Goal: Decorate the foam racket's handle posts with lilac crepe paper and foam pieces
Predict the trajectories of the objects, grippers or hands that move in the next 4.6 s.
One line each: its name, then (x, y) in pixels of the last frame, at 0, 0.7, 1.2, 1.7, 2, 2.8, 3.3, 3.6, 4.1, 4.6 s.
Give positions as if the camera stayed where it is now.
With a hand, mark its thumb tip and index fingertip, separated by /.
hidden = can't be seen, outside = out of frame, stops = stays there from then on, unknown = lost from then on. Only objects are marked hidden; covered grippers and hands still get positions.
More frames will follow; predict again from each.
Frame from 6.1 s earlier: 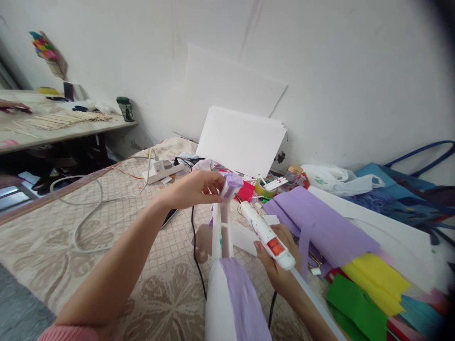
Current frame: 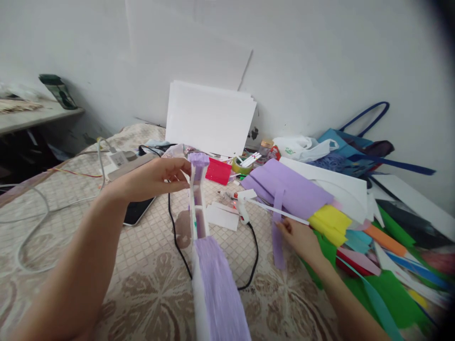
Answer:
lilac crepe paper strip: (277, 227) (356, 188) (237, 221) (224, 218) (252, 209) (231, 237) (223, 217) (196, 243) (203, 229) (199, 228)
white foam racket with lilac paper covering: hidden (205, 250) (204, 252) (202, 250) (202, 250) (201, 250) (201, 250) (197, 251) stops
right hand: (278, 222)/(283, 230) (324, 204)/(330, 209) (261, 230)/(240, 218) (241, 224)/(223, 214) (238, 207)/(245, 199) (219, 220)/(219, 223) (232, 204)/(219, 208) (209, 209)/(189, 212) (214, 200)/(197, 206) (210, 198)/(194, 204)

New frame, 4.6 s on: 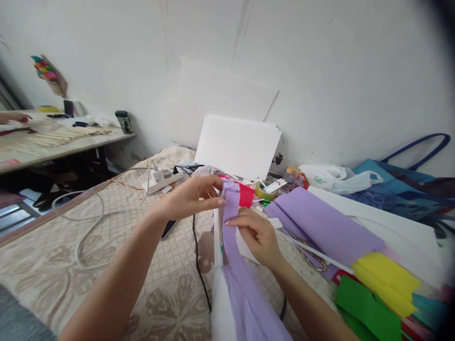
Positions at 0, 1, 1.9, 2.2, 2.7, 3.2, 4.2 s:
left hand: (227, 203)/(229, 193) (227, 197)/(224, 192) (227, 194)/(223, 194) stops
right hand: (240, 223)/(226, 227) (236, 222)/(223, 226) (237, 222)/(222, 225) (239, 225)/(223, 225) (233, 212)/(235, 213) (231, 209)/(233, 217) (242, 200)/(240, 199)

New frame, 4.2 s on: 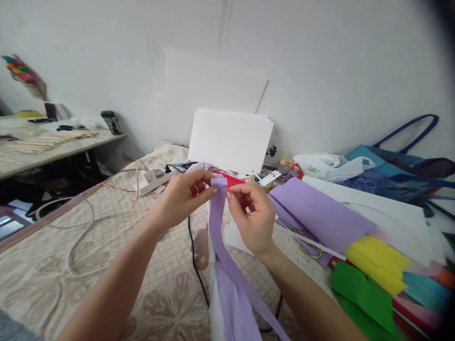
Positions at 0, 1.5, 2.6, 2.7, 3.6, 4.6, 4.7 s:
left hand: (215, 190)/(215, 187) (216, 194)/(217, 183) (212, 189)/(213, 184) (211, 189)/(214, 185) (209, 190)/(213, 184) (214, 208)/(212, 183) (212, 208)/(212, 184)
right hand: (231, 195)/(229, 194) (231, 191)/(232, 188) (223, 191)/(228, 175) (223, 191)/(228, 175) (223, 192)/(227, 176) (237, 243)/(233, 230) (239, 249)/(235, 235)

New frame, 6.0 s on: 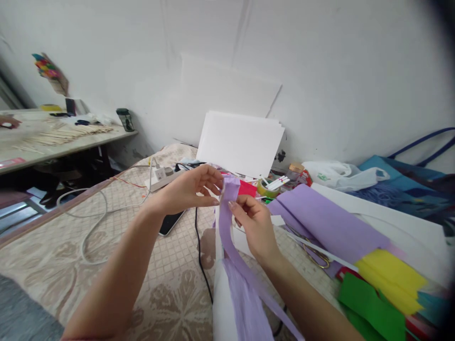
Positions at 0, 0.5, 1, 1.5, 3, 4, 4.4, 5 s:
lilac crepe paper strip: (235, 259) (236, 259) (237, 254) (241, 253) (241, 252) (242, 249) (244, 251) (239, 237)
small white foam piece: (242, 242) (242, 242) (242, 242) (242, 242) (244, 233) (236, 198) (235, 198) (242, 216)
left hand: (221, 202)/(223, 183) (223, 195)/(223, 187) (224, 193)/(223, 187) (223, 191)/(226, 189) (227, 197)/(225, 187) (220, 200)/(231, 187) (221, 202)/(230, 188) (225, 211)/(227, 187)
right hand: (229, 202)/(233, 209) (229, 203)/(232, 214) (229, 201)/(231, 211) (233, 199)/(236, 207) (252, 246)/(248, 229) (250, 207)/(245, 195) (249, 207)/(245, 195) (243, 229)/(247, 208)

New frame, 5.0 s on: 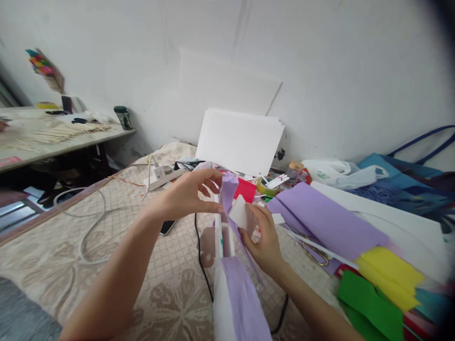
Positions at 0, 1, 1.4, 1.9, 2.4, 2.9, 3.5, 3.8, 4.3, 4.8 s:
lilac crepe paper strip: (239, 236) (238, 231) (238, 234) (235, 227) (235, 227) (232, 216) (237, 230) (231, 214) (241, 232) (232, 200)
small white foam piece: (242, 215) (241, 215) (244, 221) (247, 229) (247, 229) hidden hidden hidden hidden hidden
right hand: (243, 228)/(247, 206) (234, 206)/(228, 196) (233, 210)/(225, 208) (251, 208)/(250, 211) (254, 201)/(251, 217) (227, 207)/(226, 216) (232, 207)/(228, 208) (233, 210)/(226, 213) stops

